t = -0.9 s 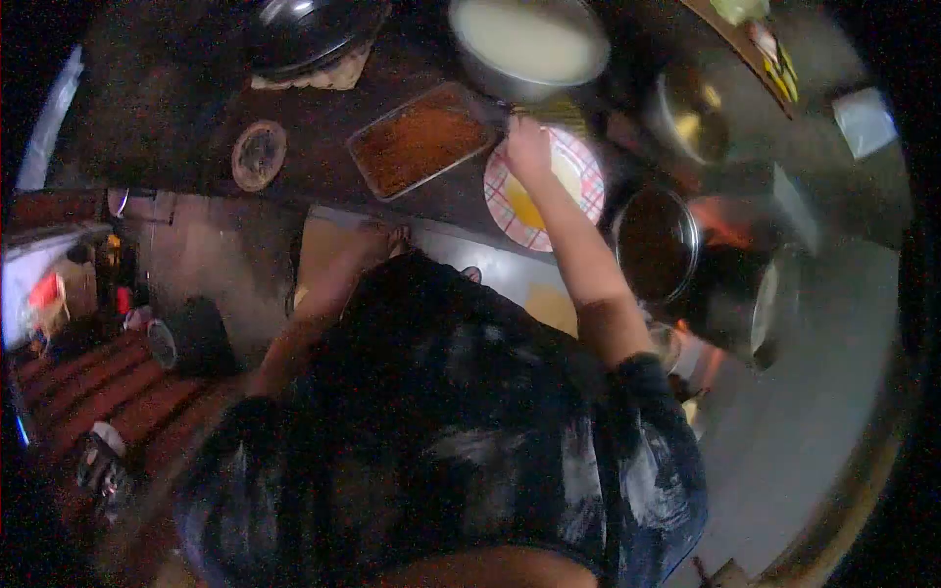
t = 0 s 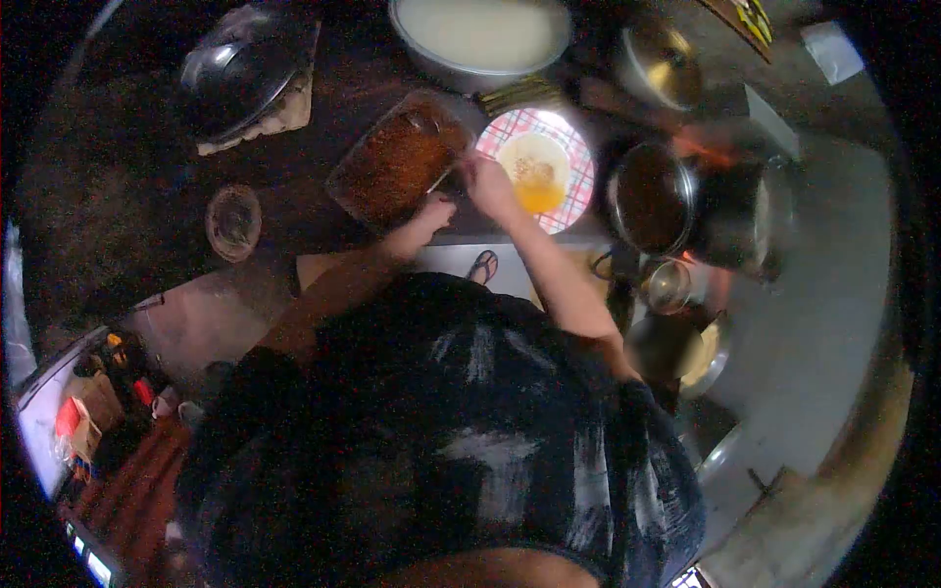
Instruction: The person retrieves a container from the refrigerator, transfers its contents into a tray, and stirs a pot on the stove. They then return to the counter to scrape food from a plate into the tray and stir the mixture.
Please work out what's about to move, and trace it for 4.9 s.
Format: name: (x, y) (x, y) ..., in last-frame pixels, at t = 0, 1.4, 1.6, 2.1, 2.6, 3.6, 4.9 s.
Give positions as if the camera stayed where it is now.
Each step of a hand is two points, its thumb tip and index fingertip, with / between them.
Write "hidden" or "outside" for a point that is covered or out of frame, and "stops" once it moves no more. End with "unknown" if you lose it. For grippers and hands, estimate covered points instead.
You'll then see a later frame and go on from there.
pink plaid-rimmed plate: (534, 171) (588, 197) (593, 218) (608, 226) (609, 225) (598, 194) (544, 165)
metal spoon: (445, 175) (622, 207) (621, 233) (647, 242) (638, 236) hidden (616, 193)
left hand: (454, 203)/(453, 199) (556, 186)/(554, 174) (577, 212)/(576, 195) (598, 213)/(597, 200) (595, 211)/(592, 195) (562, 175)/(561, 165) (493, 182)/(478, 186)
right hand: (466, 166)/(464, 158) (649, 235)/(646, 221) (642, 250)/(638, 234) (672, 267)/(670, 254) (662, 265)/(660, 253) (637, 262)/(632, 252) (639, 215)/(636, 202)

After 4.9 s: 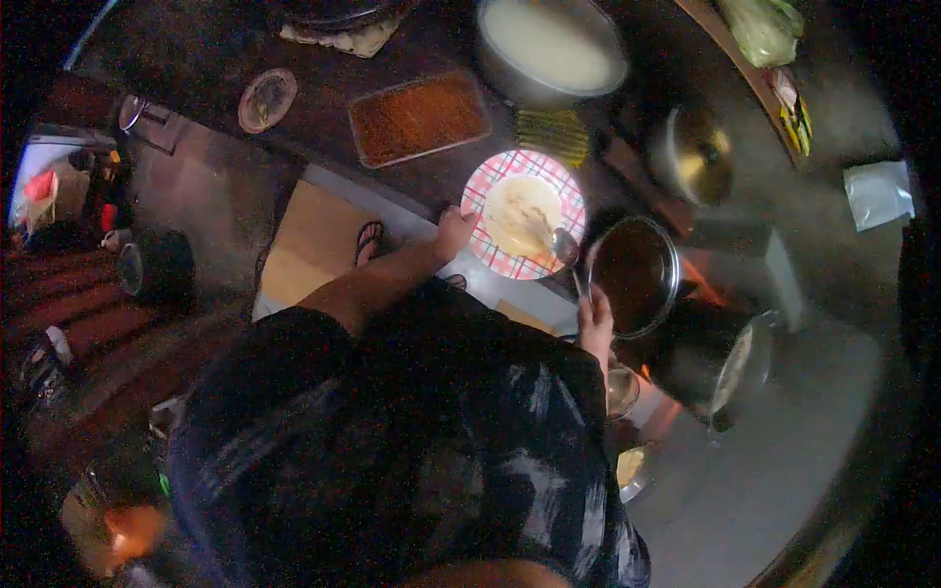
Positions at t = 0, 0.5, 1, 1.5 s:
metal spoon: (572, 265) (498, 157) hidden hidden
left hand: (472, 212)/(458, 209) (349, 135)/(347, 123) (370, 133)/(366, 132) (373, 130)/(369, 128)
right hand: (584, 296)/(589, 284) (502, 167)/(503, 152) (461, 103)/(466, 111) (407, 118)/(414, 127)

